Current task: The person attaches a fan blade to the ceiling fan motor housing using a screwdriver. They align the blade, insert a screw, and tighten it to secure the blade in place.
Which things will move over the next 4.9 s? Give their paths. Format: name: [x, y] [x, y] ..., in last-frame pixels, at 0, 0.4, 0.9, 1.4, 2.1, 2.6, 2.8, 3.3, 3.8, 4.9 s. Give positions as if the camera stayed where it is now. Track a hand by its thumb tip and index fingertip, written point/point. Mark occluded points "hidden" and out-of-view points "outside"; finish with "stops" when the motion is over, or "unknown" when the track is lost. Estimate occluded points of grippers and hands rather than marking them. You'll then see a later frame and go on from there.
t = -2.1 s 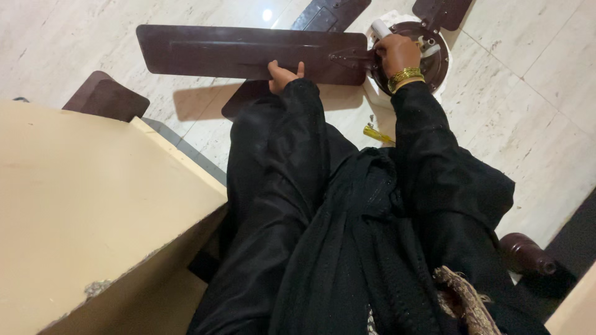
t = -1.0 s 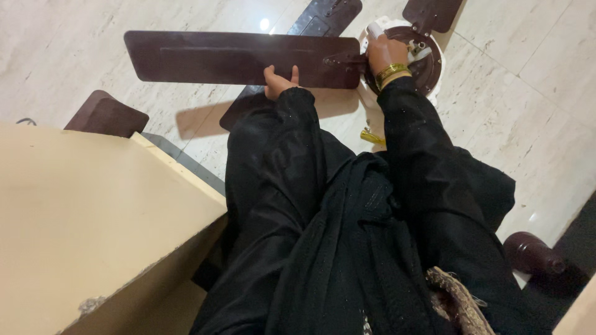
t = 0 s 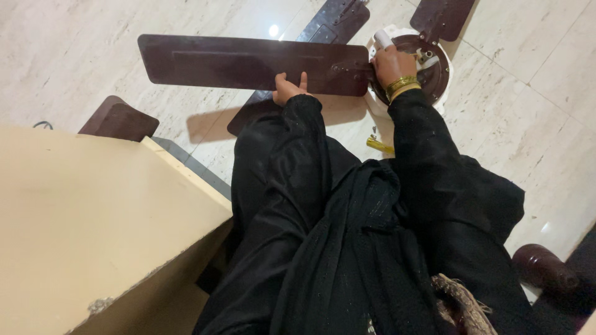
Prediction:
right hand: [372, 58]/[381, 59] [379, 54]/[385, 53] [384, 59]/[382, 57] [379, 65]/[379, 61] [366, 60]/[379, 47] [370, 66]/[378, 65] [367, 65]/[378, 52] [368, 66]/[377, 66] [371, 80]/[374, 76] [378, 112]/[379, 106]

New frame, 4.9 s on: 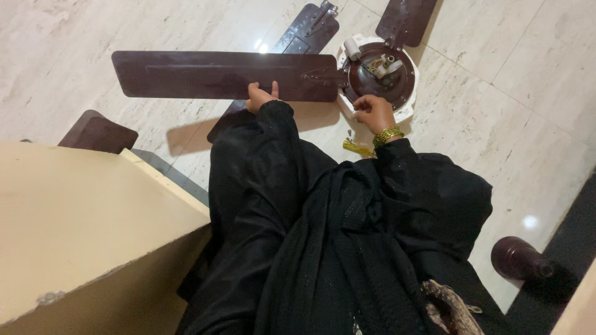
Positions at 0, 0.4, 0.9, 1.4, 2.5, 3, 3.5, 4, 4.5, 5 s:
right hand: [355, 113]/[355, 107] [358, 103]/[358, 100] [365, 94]/[365, 89] [355, 82]/[353, 78] [349, 80]/[347, 81] [339, 84]/[353, 80] [339, 82]/[353, 83] [340, 80]/[353, 81] [348, 83]/[348, 79] [346, 80]/[349, 76]

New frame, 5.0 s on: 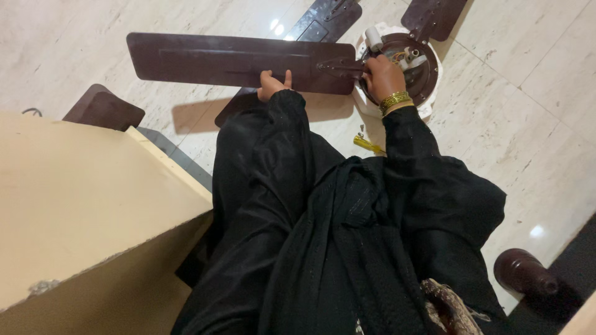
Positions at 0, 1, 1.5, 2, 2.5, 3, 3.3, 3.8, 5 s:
right hand: [365, 75]/[369, 71] [361, 79]/[364, 66] [364, 77]/[365, 76] [359, 78]/[363, 78] [361, 75]/[363, 78] [353, 79]/[365, 83] [354, 81]/[365, 74] [353, 83]/[364, 78] [358, 78]/[361, 79]

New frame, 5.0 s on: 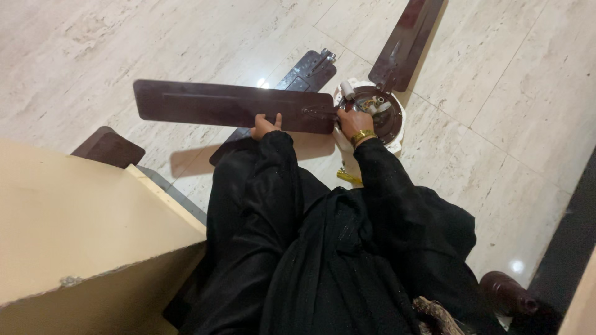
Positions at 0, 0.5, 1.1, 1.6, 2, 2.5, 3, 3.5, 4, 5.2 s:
dark brown fan blade: [235, 106] [234, 106] [234, 110] [234, 107] [234, 108] [233, 106] [236, 113] [231, 119] [247, 121] [246, 117]
yellow-handled screwdriver: [350, 178] [350, 178] [350, 178] [350, 178] [350, 178] [350, 178] [350, 178] [350, 178] [350, 178] [354, 139]
left hand: [263, 116]/[257, 122] [263, 116]/[257, 122] [262, 117]/[257, 123] [261, 116]/[256, 120] [261, 117]/[256, 122] [259, 116]/[252, 124] [259, 116]/[262, 119] [249, 119]/[256, 124] [253, 123]/[253, 120] [302, 125]/[290, 121]
right hand: [341, 117]/[344, 118] [341, 121]/[343, 117] [342, 114]/[338, 112] [335, 106]/[342, 111] [341, 112]/[340, 109] [333, 114]/[344, 109] [360, 161]/[368, 137] [364, 167]/[365, 139] [358, 167]/[365, 148] [363, 150]/[360, 147]

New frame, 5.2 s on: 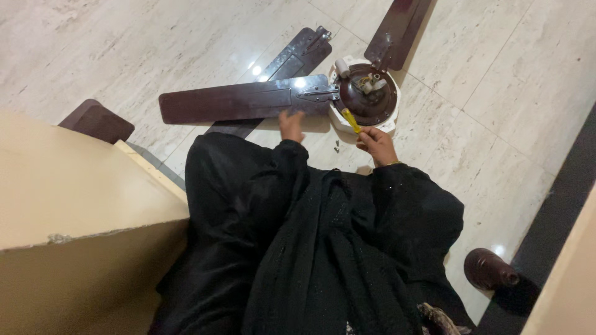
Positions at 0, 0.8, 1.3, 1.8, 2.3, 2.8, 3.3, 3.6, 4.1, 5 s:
yellow-handled screwdriver: [354, 124] [339, 88] [355, 78] [350, 80] [345, 80] [347, 80] [347, 82] [345, 80] [346, 78] [344, 83]
left hand: [301, 110]/[289, 106] [327, 109]/[319, 81] [305, 95]/[301, 91] [306, 95]/[301, 91] [306, 98]/[303, 94] [309, 102]/[309, 97] [310, 103]/[312, 100] [316, 103]/[320, 100] [343, 256]/[364, 258] [259, 126]/[259, 132]
right hand: [362, 135]/[360, 132] [343, 93]/[340, 75] [356, 79]/[360, 58] [354, 83]/[353, 61] [344, 65]/[355, 68] [349, 70]/[351, 66] [349, 71]/[354, 68] [348, 69]/[359, 73] [342, 63]/[351, 67] [349, 71]/[350, 64]

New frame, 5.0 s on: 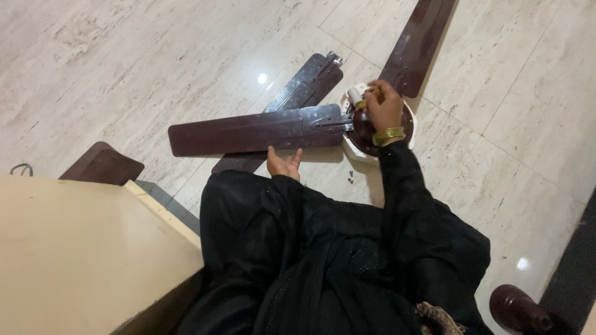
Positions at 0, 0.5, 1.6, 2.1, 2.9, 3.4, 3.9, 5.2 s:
dark brown fan blade: [255, 132] [258, 129] [251, 120] [247, 120] stops
left hand: [271, 148]/[271, 151] [265, 140]/[270, 144] [259, 135]/[273, 142] [259, 134]/[271, 133] [260, 133]/[270, 139] [260, 133]/[272, 133] stops
right hand: [367, 94]/[369, 86] [365, 91]/[376, 91] [363, 98]/[373, 93] [365, 93]/[374, 90] [376, 97]/[373, 93] [377, 96]/[375, 93] [389, 96]/[387, 92] [359, 95]/[369, 99]

